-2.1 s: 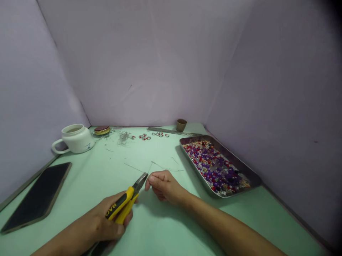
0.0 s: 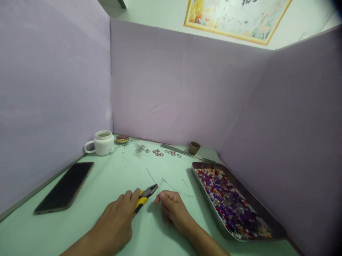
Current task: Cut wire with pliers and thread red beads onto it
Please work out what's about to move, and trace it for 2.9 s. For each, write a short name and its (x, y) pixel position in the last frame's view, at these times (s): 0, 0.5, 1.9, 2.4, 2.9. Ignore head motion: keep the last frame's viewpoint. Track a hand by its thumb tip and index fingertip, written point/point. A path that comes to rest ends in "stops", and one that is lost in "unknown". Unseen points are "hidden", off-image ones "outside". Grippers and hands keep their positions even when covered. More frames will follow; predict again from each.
long thin wire: (158, 187) (158, 185) (156, 186) (163, 191) (156, 187)
left hand: (122, 216)/(140, 192) (129, 217)/(143, 199) (126, 214)/(141, 192) (139, 232)/(148, 213) (128, 213)/(140, 196)
right hand: (159, 191)/(156, 203) (160, 191)/(157, 203) (160, 194)/(154, 196) (166, 196)/(161, 201) (160, 198)/(160, 204)

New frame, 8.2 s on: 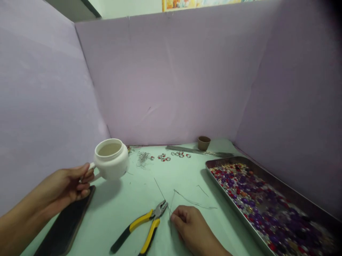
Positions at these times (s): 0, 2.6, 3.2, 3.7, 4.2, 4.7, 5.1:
yellow and black pliers: (150, 220) (150, 220) (150, 220) (150, 220) (151, 222) (144, 221) (149, 237)
long thin wire: (168, 206) (168, 205) (168, 206) (168, 206) (168, 207) (166, 206) (169, 213)
white ceramic mug: (111, 160) (101, 162) stops
round maroon and gold lid: (129, 149) hidden hidden hidden (98, 151) stops
right hand: (173, 216)/(171, 226) (172, 217)/(172, 227) (172, 217)/(172, 227) (173, 217)/(172, 227) (173, 218)/(173, 227) (171, 218)/(168, 222) (171, 223)/(169, 227)

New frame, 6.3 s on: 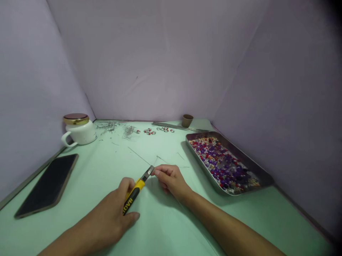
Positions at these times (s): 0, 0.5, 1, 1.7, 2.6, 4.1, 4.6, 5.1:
yellow and black pliers: (137, 188) (136, 188) (133, 188) (126, 181) (127, 186) (129, 190) (127, 183) (128, 191)
left hand: (135, 209)/(136, 194) (136, 202)/(140, 185) (135, 208)/(140, 196) (129, 198)/(129, 199) (129, 201)/(130, 201) (122, 212)/(138, 194) (111, 200)/(127, 174) (121, 215)/(140, 193)
right hand: (155, 171)/(149, 174) (153, 172)/(148, 176) (154, 171)/(150, 176) (152, 172)/(150, 180) (150, 175)/(147, 182) (151, 173)/(149, 181) (151, 173)/(148, 181) (152, 173)/(150, 185)

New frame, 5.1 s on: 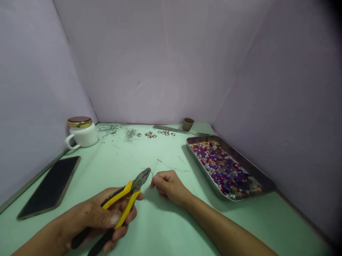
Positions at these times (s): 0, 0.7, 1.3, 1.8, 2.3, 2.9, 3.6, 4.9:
yellow and black pliers: (129, 194) (125, 185) (123, 181) (121, 178) (130, 194) (134, 194) (132, 196) (132, 191)
left hand: (121, 218)/(141, 196) (122, 203)/(133, 189) (125, 195)/(130, 187) (122, 192)/(129, 181) (129, 218)/(136, 211) (117, 214)/(133, 186) (128, 223)/(135, 217) (119, 210)/(132, 185)

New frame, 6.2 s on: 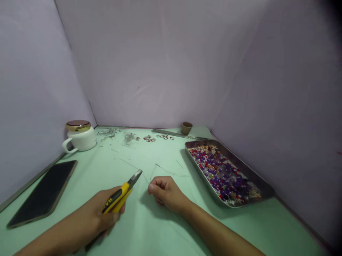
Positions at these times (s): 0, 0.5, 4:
left hand: (123, 216)/(127, 211) (120, 209)/(130, 201) unknown

